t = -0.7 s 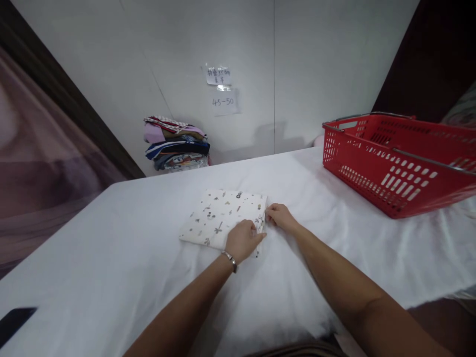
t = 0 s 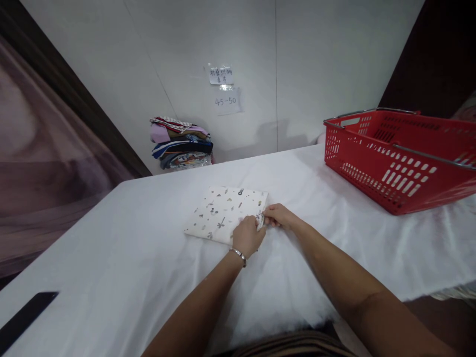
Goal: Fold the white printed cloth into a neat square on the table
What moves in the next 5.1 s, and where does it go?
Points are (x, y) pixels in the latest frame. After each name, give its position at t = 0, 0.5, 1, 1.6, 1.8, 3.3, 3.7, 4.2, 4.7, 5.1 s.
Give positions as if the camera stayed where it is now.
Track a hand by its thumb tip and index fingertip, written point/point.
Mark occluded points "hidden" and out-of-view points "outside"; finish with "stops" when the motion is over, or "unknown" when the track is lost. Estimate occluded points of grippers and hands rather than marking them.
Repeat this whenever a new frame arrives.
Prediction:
left hand: (262, 228)/(257, 226) (255, 224)/(253, 223) (265, 227)/(257, 220) (255, 224)/(254, 221) (258, 224)/(255, 221) (198, 208)/(198, 213) (196, 208)/(197, 212) (213, 201)/(210, 196) (208, 201)/(205, 196) (200, 206)/(198, 209)
right hand: (262, 213)/(266, 218) (266, 215)/(269, 218) (263, 216)/(265, 219) (265, 217)/(267, 221) (263, 219)/(266, 222) (262, 197)/(262, 189) (256, 197)/(258, 188) (238, 204)/(243, 193) (247, 196)/(249, 192) (256, 201)/(256, 197)

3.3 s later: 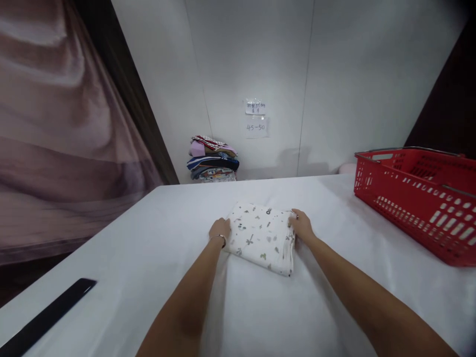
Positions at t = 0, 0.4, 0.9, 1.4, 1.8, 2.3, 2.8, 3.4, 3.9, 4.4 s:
white printed cloth: (260, 238) (260, 236) (261, 237) (260, 234) (259, 234) (264, 242) (262, 235) (265, 245) stops
left hand: (228, 220)/(226, 225) (226, 219)/(226, 224) (242, 215)/(238, 210) (238, 214)/(234, 209) (230, 218)/(227, 220) (264, 221)/(261, 213) (283, 267)/(288, 243) (273, 281)/(291, 265) (275, 285)/(276, 270) (275, 285)/(276, 270)
right hand: (291, 218)/(290, 210) (286, 217)/(288, 208) (266, 222)/(271, 211) (276, 215)/(277, 211) (285, 221)/(284, 217) (293, 238)/(295, 235) (293, 234)/(295, 235) (298, 260)/(297, 246) (320, 258)/(316, 261) (308, 254)/(313, 259)

